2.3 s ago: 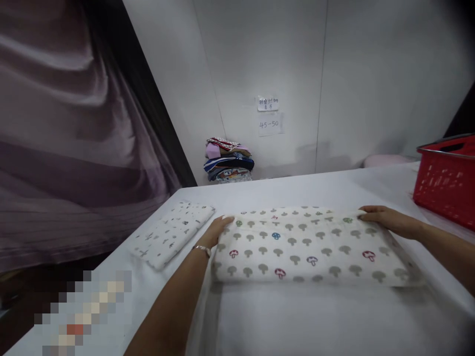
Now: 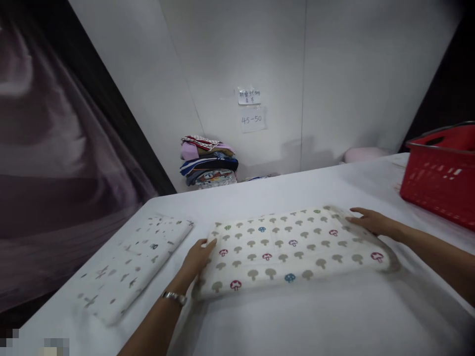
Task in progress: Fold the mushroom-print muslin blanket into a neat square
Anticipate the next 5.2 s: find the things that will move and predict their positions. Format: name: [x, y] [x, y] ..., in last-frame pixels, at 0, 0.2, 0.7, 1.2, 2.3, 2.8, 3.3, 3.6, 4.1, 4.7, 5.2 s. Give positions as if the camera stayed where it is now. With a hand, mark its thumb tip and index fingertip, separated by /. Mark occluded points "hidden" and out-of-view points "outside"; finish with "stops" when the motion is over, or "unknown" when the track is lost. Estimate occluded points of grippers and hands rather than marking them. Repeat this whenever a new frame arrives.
mushroom-print muslin blanket: [284, 249] [286, 248] [287, 250] [290, 254] [292, 253] [293, 251] [284, 250] [273, 251] [272, 246] [275, 242] [287, 244]
left hand: [214, 239]/[209, 241] [208, 255]/[201, 254] [205, 271]/[201, 260] [205, 272]/[199, 262] [244, 238]/[235, 226] [236, 227]/[235, 222] [228, 227]/[226, 225] [230, 232]/[227, 221] [232, 252]/[230, 237] [229, 296]/[228, 269] [222, 321]/[241, 289]
right hand: [345, 216]/[349, 211] [361, 229]/[361, 222] [376, 243]/[372, 233] [372, 250]/[365, 230] [322, 224]/[324, 211] [319, 215]/[316, 209] [310, 207]/[309, 202] [306, 212]/[303, 200] [327, 232]/[322, 219] [371, 236]/[365, 230] [379, 231]/[376, 220]

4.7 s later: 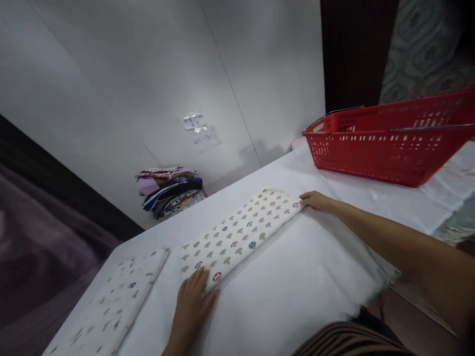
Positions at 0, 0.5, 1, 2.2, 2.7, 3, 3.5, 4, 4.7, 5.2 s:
mushroom-print muslin blanket: [239, 232] [247, 230] [260, 232] [246, 238] [251, 238] [247, 240] [246, 241] [247, 241] [251, 240] [254, 234]
left hand: [212, 289]/[208, 271] [210, 309]/[221, 280] [215, 299]/[210, 286] [204, 262]/[211, 259] [199, 264]/[204, 267] [202, 259]/[203, 271] [197, 252]/[199, 257] [196, 255]/[197, 257] [217, 291]/[217, 297] [225, 317]/[209, 299]
right hand: [298, 201]/[298, 199] [303, 196]/[302, 190] [276, 223]/[271, 216] [204, 258]/[206, 255] [203, 263]/[207, 259] [197, 261]/[207, 260] [198, 261]/[202, 259] [200, 255]/[201, 256] [204, 252]/[193, 250] [206, 257]/[194, 257]

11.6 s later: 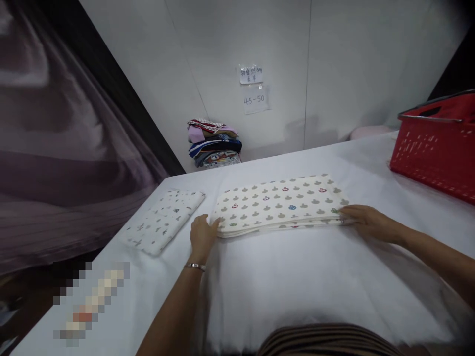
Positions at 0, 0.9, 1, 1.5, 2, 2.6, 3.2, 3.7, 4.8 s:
left hand: [222, 219]/[214, 217] [282, 223]/[284, 216] [281, 223]/[285, 217] [280, 223]/[284, 220] [280, 223]/[285, 220] [279, 222]/[285, 220] [283, 222]/[285, 219] [280, 219]/[283, 219] [279, 219]/[281, 221]
right hand: [352, 221]/[336, 213] [323, 215]/[316, 216] [325, 214]/[316, 214] [325, 219]/[316, 219] [358, 205]/[352, 205] [350, 207]/[358, 217] [345, 217]/[339, 217] [330, 217]/[326, 219] [332, 219]/[326, 219]

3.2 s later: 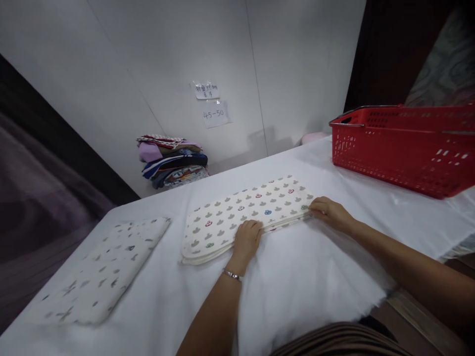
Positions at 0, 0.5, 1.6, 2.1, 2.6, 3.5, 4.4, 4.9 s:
right hand: [313, 210]/[308, 212] [301, 214]/[299, 216] [302, 215]/[299, 217] [304, 214]/[299, 216] [305, 218]/[300, 219] [304, 217]/[302, 220] [301, 214]/[298, 218] [312, 206]/[304, 205]

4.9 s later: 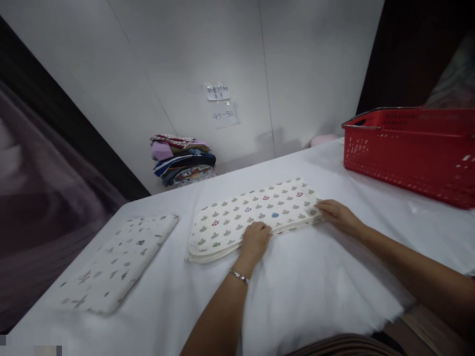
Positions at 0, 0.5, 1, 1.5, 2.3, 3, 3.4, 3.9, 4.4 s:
mushroom-print muslin blanket: [257, 213] [256, 213] [256, 213] [265, 211] [270, 215] stops
left hand: [269, 234]/[271, 232] [269, 234]/[271, 232] [269, 235]/[272, 233] [269, 238]/[272, 234] [218, 260]/[220, 253] [217, 255]/[219, 253] [218, 263]/[220, 254] [213, 265]/[213, 256] [207, 268]/[205, 266]
right hand: [321, 209]/[313, 209] [323, 207]/[332, 214] [327, 210]/[336, 218] [292, 240]/[282, 223] [255, 240]/[251, 243] [241, 243]/[239, 247] [241, 251]/[238, 250] [239, 251]/[235, 250] [220, 259]/[220, 258]

